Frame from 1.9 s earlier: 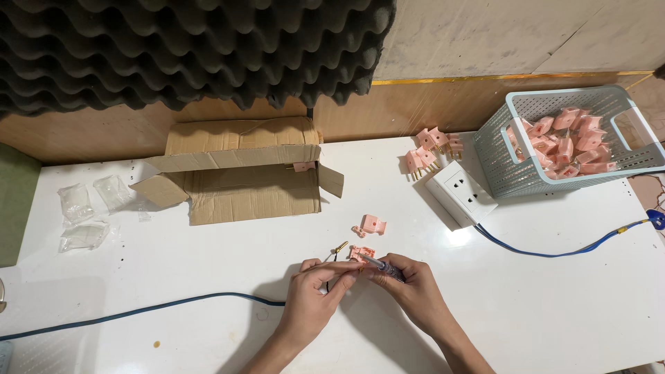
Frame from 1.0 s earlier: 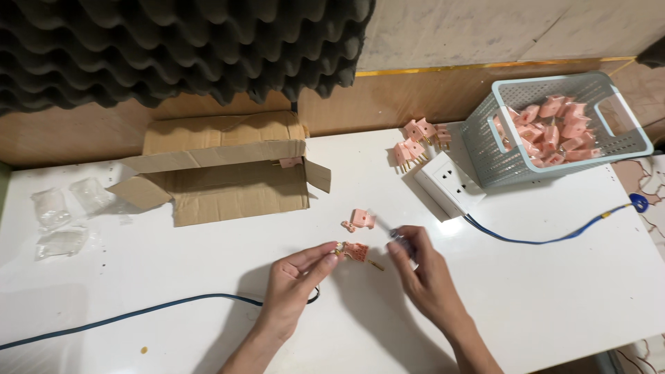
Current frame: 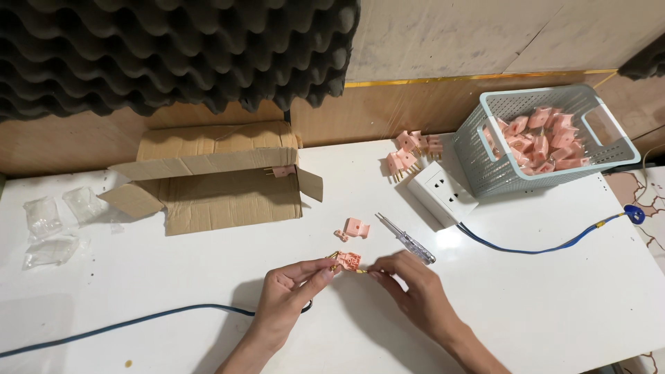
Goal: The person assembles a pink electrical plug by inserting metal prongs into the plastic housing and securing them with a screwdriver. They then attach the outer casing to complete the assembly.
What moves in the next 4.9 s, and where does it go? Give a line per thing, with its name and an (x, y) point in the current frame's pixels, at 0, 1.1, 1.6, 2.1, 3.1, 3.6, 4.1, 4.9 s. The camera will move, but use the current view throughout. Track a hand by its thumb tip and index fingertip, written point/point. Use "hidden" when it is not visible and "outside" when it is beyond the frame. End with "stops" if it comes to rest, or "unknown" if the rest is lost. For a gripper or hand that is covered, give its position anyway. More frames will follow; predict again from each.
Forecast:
brass plug prong: (362, 271) (350, 279) (352, 282) (350, 280) (351, 276) (348, 278) (349, 282) (350, 283)
dark blue two-wire cable: (161, 313) (185, 308) stops
left hand: (331, 273)/(338, 262) (345, 285)/(348, 272) (345, 287)/(352, 278) (345, 286)/(350, 274) (341, 278)/(351, 259) (340, 277)/(351, 259) (342, 278)/(352, 262) (347, 286)/(341, 249)
right hand: (374, 275)/(372, 271) (374, 274)/(364, 272) (372, 272)/(361, 274) (369, 275)/(359, 273) (364, 275)/(354, 263) (359, 282)/(349, 270) (356, 284)/(351, 275) (358, 283)/(352, 276)

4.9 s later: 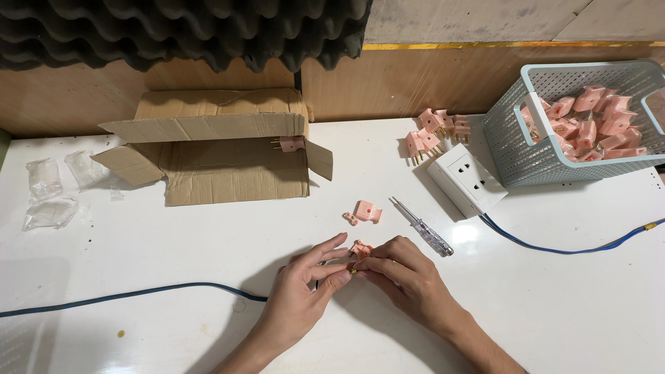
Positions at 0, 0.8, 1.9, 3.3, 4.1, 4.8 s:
clear-handled tester screwdriver: (423, 228) (423, 228) (416, 228) (405, 259) (394, 264) (392, 272)
brass plug prong: (354, 271) (353, 269) (349, 252) (350, 256) stops
dark blue two-wire cable: (168, 287) (168, 286) (160, 290) stops
left hand: (350, 274)/(347, 234) (346, 271)/(353, 263) (334, 254)/(344, 260) (336, 261)/(341, 260) (340, 264)/(343, 264) (338, 264)/(340, 266)
right hand: (362, 272)/(357, 263) (362, 270)/(356, 260) (419, 240)/(426, 240) (428, 267)/(426, 249) (416, 278)/(423, 261) (415, 288)/(426, 272)

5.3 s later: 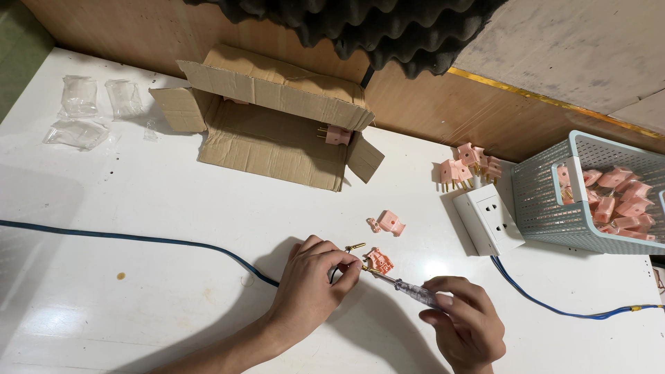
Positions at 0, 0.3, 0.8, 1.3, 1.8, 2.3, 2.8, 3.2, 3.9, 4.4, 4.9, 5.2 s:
clear-handled tester screwdriver: (412, 290) (412, 290) (399, 298) (397, 290) (399, 288) (394, 286) (389, 285) (389, 284) (389, 289) (391, 287) (396, 286) (398, 287)
brass plug prong: (369, 269) (368, 270) (368, 283) (369, 275) stops
left hand: (356, 267)/(354, 273) (356, 268)/(353, 271) (355, 279)/(355, 284) (351, 283)/(359, 276) (358, 279)/(355, 276) stops
right hand: (427, 310)/(443, 300) (427, 303)/(442, 295) (403, 307)/(418, 299) (401, 301)/(416, 294) (404, 299)/(421, 291) (402, 295)/(409, 287) (413, 299)/(399, 283) (420, 297)/(403, 281) (393, 299)/(397, 294) (391, 306)/(397, 294) (403, 306)/(402, 290) (404, 300)/(416, 292)

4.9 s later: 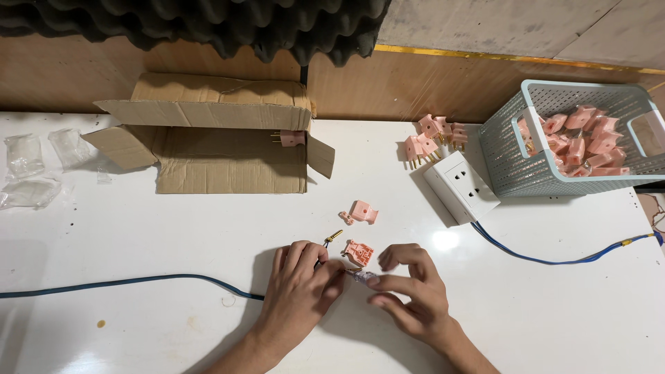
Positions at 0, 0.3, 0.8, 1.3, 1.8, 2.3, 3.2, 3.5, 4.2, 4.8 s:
clear-handled tester screwdriver: (367, 277) (368, 278) (367, 266) (446, 222) (418, 238) (414, 232) stops
open pink plug housing half: (359, 252) (359, 252) (359, 252) (359, 252) (359, 252) (359, 252) (359, 252) (355, 266) stops
brass plug prong: (352, 270) (352, 270) (352, 272) (348, 266) (348, 266) (348, 266) (363, 257) (361, 264) (362, 273) (363, 271)
dark blue two-wire cable: (149, 278) (147, 277) (153, 279) (156, 273) (156, 273) (156, 273) (156, 273) (157, 266) stops
left hand: (340, 276)/(340, 270) (340, 275)/(338, 270) (340, 266)/(337, 261) (342, 262)/(326, 238) (335, 256)/(316, 242) (272, 214)/(266, 240) (362, 269)/(376, 235) (362, 274)/(367, 244) (352, 271)/(356, 258) (348, 269)/(360, 264)
right hand: (375, 296)/(372, 281) (376, 290)/(385, 280) (387, 281)/(380, 274) (463, 247)/(484, 243) (431, 275)/(420, 264) (365, 285)/(365, 269) (383, 258)/(377, 251) (383, 265)/(371, 259) (379, 268)/(369, 263) (381, 270)/(369, 261)

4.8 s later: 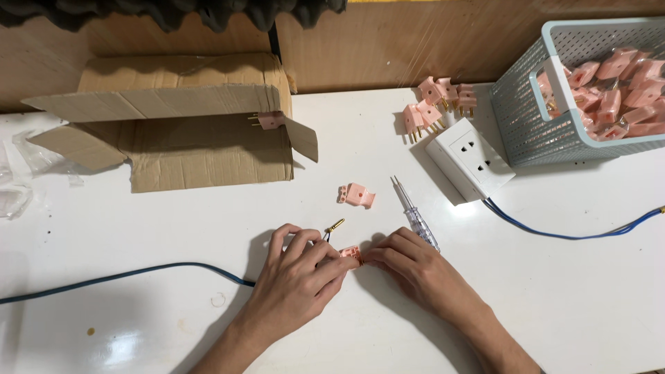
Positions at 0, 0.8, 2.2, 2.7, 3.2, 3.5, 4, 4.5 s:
left hand: (340, 265)/(352, 260) (339, 265)/(349, 258) (346, 264)/(349, 255) (347, 264)/(345, 261) (346, 263)/(348, 259) (330, 261)/(349, 262) (345, 264)/(348, 257) (322, 260)/(351, 263)

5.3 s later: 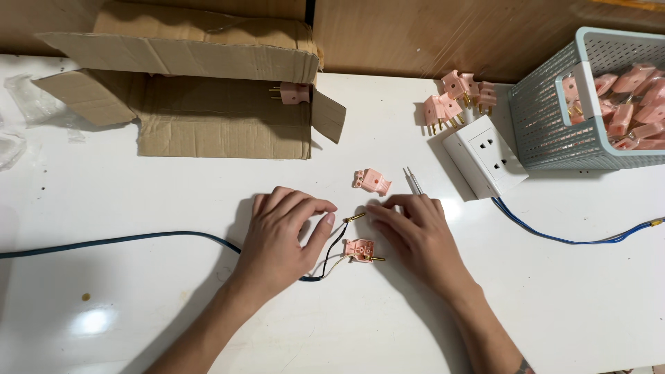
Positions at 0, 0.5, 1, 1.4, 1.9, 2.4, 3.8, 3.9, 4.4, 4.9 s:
brass plug prong: (355, 217) (370, 230) (368, 246) (364, 250) (369, 251) (370, 250) stops
dark blue two-wire cable: (143, 235) (128, 244) (134, 242) (135, 241) stops
left hand: (329, 219)/(333, 215) (377, 297)/(367, 217) (360, 265)/(368, 225) (359, 262)/(366, 229) (361, 257)/(359, 248) (359, 257)/(361, 250) (363, 262)/(363, 255) stops
right hand: (380, 221)/(369, 205) (387, 230)/(381, 227) (386, 245)/(374, 236) (382, 249)/(368, 242) (378, 253)/(370, 244) (383, 250)/(371, 245) (387, 252)/(380, 250) (387, 252)/(383, 249) (384, 250)/(377, 240) (386, 251)/(377, 242)

